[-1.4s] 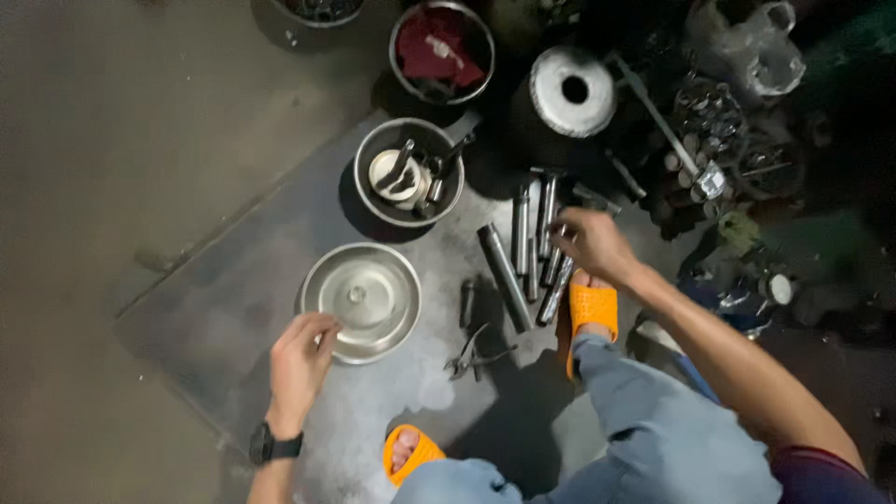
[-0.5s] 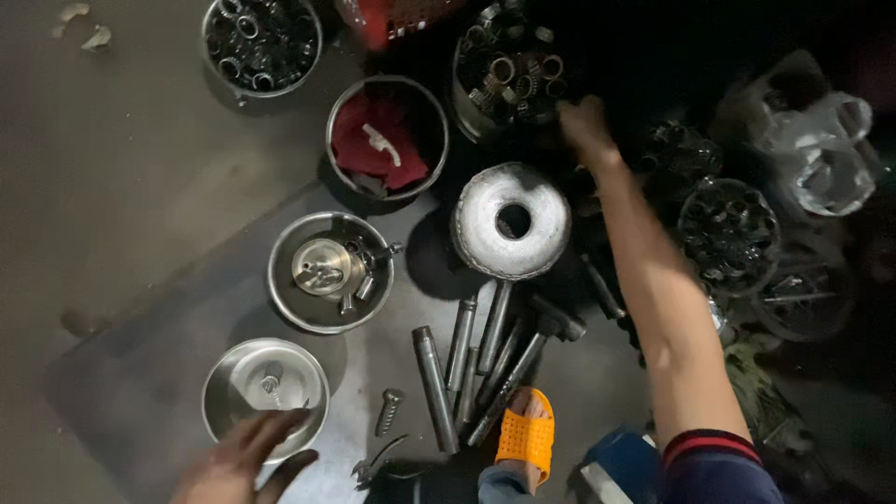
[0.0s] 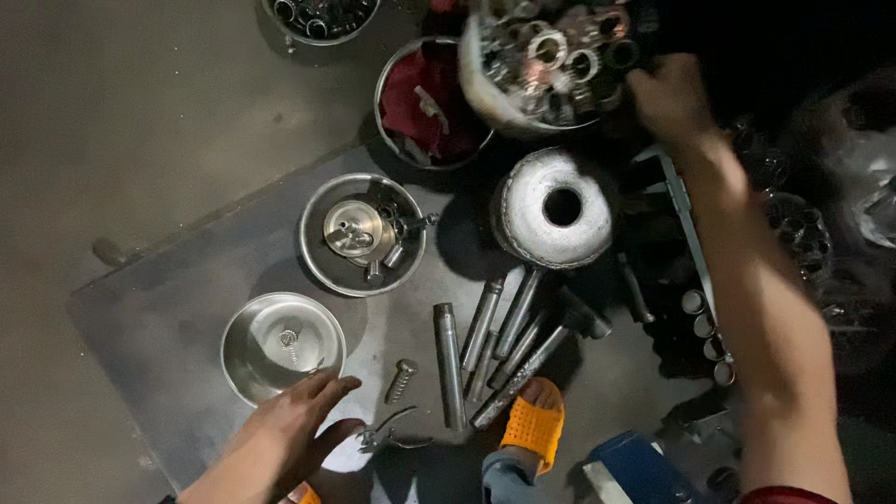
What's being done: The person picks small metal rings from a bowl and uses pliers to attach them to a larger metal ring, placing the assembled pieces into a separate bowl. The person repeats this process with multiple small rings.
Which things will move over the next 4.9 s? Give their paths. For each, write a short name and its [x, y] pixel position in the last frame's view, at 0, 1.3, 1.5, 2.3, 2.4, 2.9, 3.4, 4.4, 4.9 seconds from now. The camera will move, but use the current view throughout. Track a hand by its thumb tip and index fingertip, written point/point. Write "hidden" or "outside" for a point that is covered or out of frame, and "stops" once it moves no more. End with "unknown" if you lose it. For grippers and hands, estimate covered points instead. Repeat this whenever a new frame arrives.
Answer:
steel bowl of dark bearing cages: hidden [564, 54] [565, 65] [610, 37] [581, 56] [239, 335] [177, 402] [220, 393] [240, 388]
tub of silver and copper bearing cages: [552, 53] [426, 91] stops
small metal bearing cage ring: hidden hidden hidden hidden hidden hidden hidden [198, 487] [203, 464]
left hand: [355, 423]/[356, 385] [349, 386]/[348, 349] [355, 377]/[352, 340] [341, 392]/[339, 360] [332, 385]/[328, 358] [153, 449]/[173, 395] [142, 475]/[137, 465] [177, 474]/[170, 449] [191, 464]/[187, 442]
right hand: [633, 77]/[628, 86] [624, 77]/[646, 82] [620, 104]/[645, 105] [677, 75]/[671, 76] [664, 86]/[658, 76] [345, 339]/[346, 337] [238, 415]/[270, 375] [213, 495]/[204, 494] [226, 462]/[192, 476]

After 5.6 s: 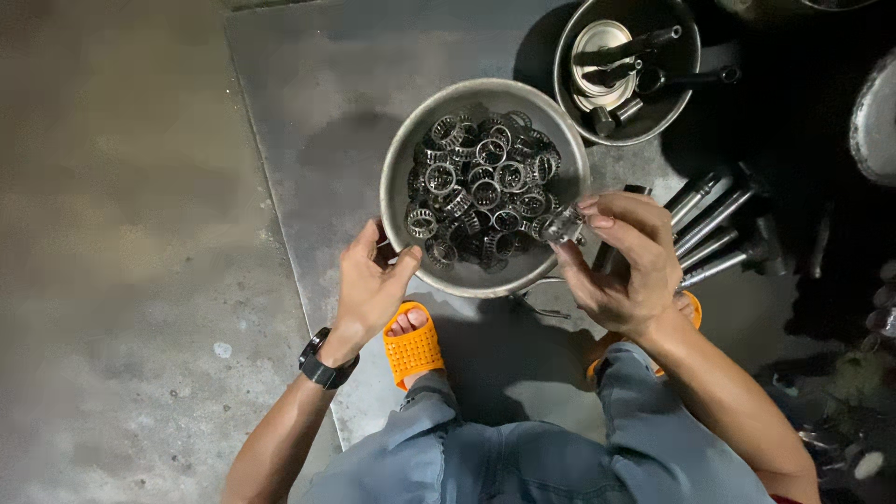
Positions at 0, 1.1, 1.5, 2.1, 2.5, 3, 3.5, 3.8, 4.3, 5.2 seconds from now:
steel bowl of dark bearing cages: [486, 188] [491, 204] [500, 216] [511, 224] [505, 216] [500, 217] [497, 218] [487, 217] [476, 217] [469, 196]
small metal bearing cage ring: hidden hidden [506, 185] [477, 202] [511, 217] [513, 216] [501, 221] [506, 228] [497, 224] [735, 298]
left hand: [411, 249]/[405, 230] [416, 262]/[413, 240] [428, 272]/[425, 248] [437, 271]/[435, 250] [434, 273]/[430, 249] [431, 274]/[427, 249] [423, 269]/[419, 247] [416, 271]/[410, 249] [407, 270]/[403, 248] [396, 245]/[390, 237]
right hand: [559, 235]/[592, 222] [497, 198]/[488, 189] [504, 199]/[513, 195] [482, 221]/[478, 220] [511, 220]/[532, 201] [515, 223]/[534, 205] [507, 235]/[526, 207] [506, 248]/[534, 201] [500, 244]/[528, 194] [766, 307]/[738, 288]

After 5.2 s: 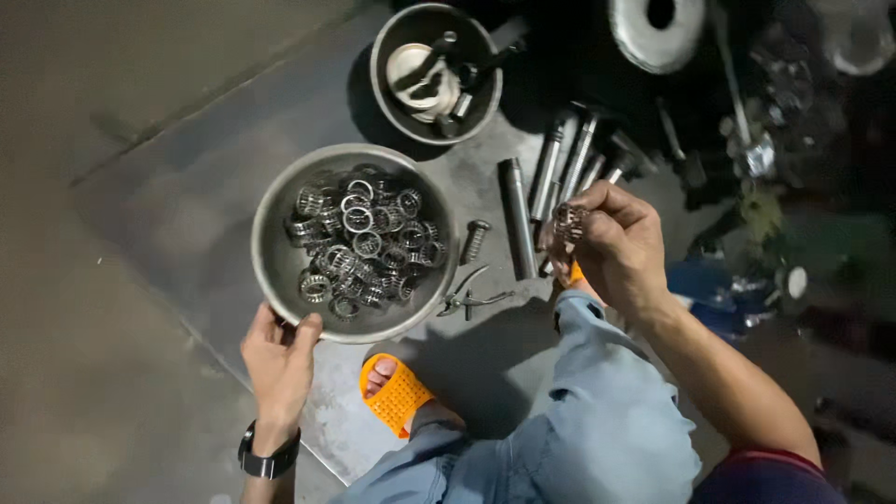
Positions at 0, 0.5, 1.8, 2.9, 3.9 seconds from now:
steel bowl of dark bearing cages: [356, 244] [398, 231] [468, 207] [478, 192] [484, 203]
small metal bearing cage ring: [568, 224] [660, 221] [724, 190] [575, 199] [611, 179]
left hand: [312, 318]/[304, 314] [341, 301]/[334, 298] [415, 278]/[408, 273] [422, 266]/[406, 249] [428, 275]/[415, 256]
right hand: [587, 221]/[571, 214] [697, 233]/[649, 195] [735, 203]/[684, 170] [574, 206]/[563, 187] [616, 191]/[607, 151]

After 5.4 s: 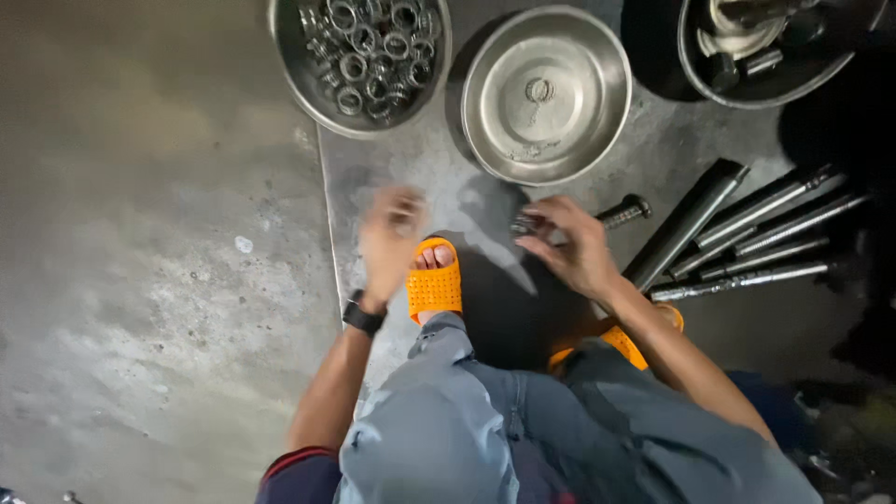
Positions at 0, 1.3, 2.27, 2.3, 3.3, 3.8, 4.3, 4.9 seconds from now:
steel bowl of dark bearing cages: [360, 49] [360, 49] [360, 49] [360, 49] [360, 49] [360, 49] [362, 36] [342, 59]
small metal bearing cage ring: [525, 224] [517, 171] [518, 177] [518, 176] [515, 154] [373, 181] [269, 113] hidden
left hand: [423, 204]/[416, 192] [511, 190]/[512, 180] [516, 193]/[521, 183] [515, 193]/[520, 182] [518, 166]/[517, 154] [376, 188]/[370, 165] [282, 129]/[250, 98] [321, 139]/[312, 167]
right hand: [516, 243]/[524, 210] [525, 180]/[529, 183] [555, 166]/[544, 165] [553, 165]/[542, 166] [544, 146]/[534, 151] [549, 173]/[541, 161] [391, 113]/[405, 125] [408, 99]/[424, 96]

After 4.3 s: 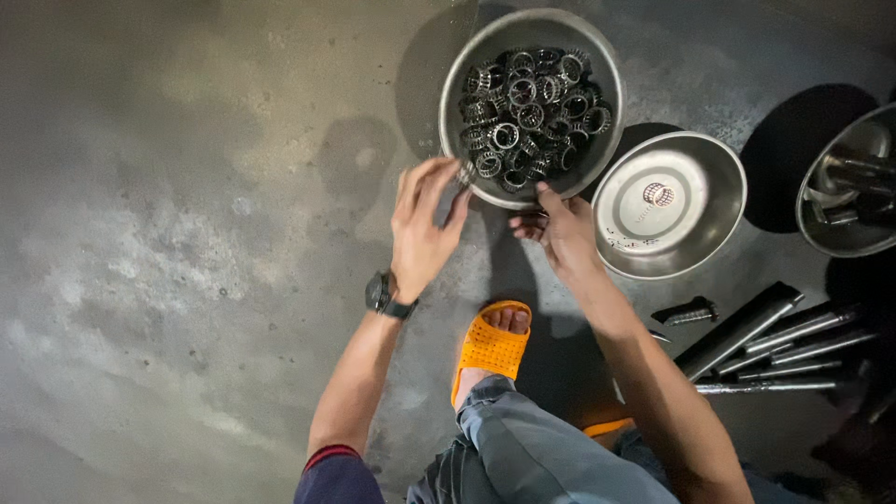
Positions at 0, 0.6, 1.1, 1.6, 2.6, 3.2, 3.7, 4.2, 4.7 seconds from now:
steel bowl of dark bearing cages: [532, 108] [559, 144] [589, 199] [568, 207] [561, 215] [554, 223] [550, 226] [548, 231] [554, 223]
small metal bearing cage ring: hidden hidden hidden [564, 300] [623, 246] [644, 273] [632, 286] [767, 279] [785, 287]
left hand: [466, 189]/[457, 158] [489, 202]/[476, 230] [502, 266]/[487, 297] [495, 275]/[483, 296] [490, 279]/[482, 300] [488, 284]/[475, 307] [483, 285]/[471, 307] [488, 287]/[478, 313] [487, 284]/[463, 309]
right hand: [540, 185]/[536, 194] [619, 199]/[623, 195] [522, 252]/[535, 244] [565, 290]/[570, 282] [616, 263]/[664, 224] [621, 286]/[709, 275] [611, 301]/[708, 276] [780, 287]/[770, 248] [824, 243]/[782, 251]

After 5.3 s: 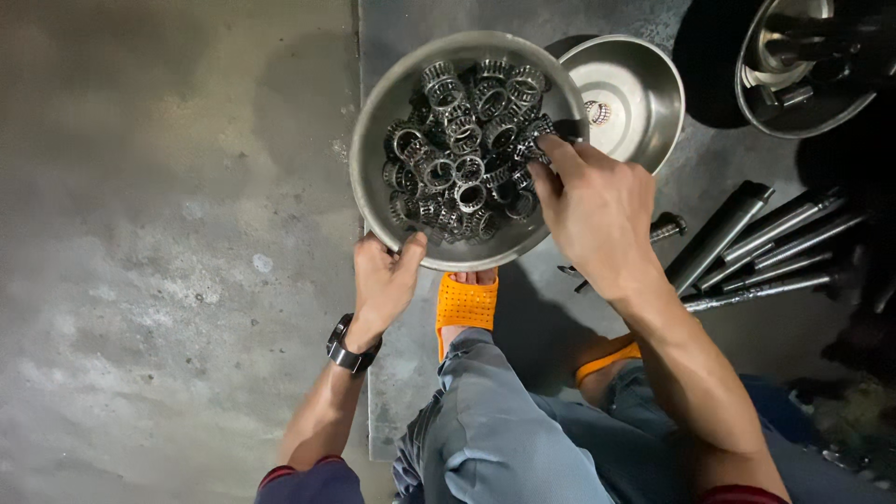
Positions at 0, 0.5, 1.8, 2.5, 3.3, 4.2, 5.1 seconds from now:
steel bowl of dark bearing cages: [469, 150] [476, 156] [474, 161] [478, 168] [477, 171] [478, 173] [447, 150]
small metal bearing cage ring: hidden hidden hidden [606, 227] [606, 245] [654, 215] hidden
small metal bearing cage ring: hidden hidden [552, 195] [571, 177] [575, 203] [684, 165] hidden
left hand: [416, 236]/[412, 265] [422, 240]/[417, 262] [426, 237]/[409, 265] [427, 239]/[410, 267] [424, 244]/[424, 262] [426, 247]/[424, 263] [397, 227]/[385, 255]
right hand: [543, 164]/[543, 147] [553, 162]/[542, 140] [575, 194]/[584, 182] [551, 199]/[586, 145] [536, 210]/[601, 201] [722, 171]/[683, 157] [630, 141]/[618, 163]

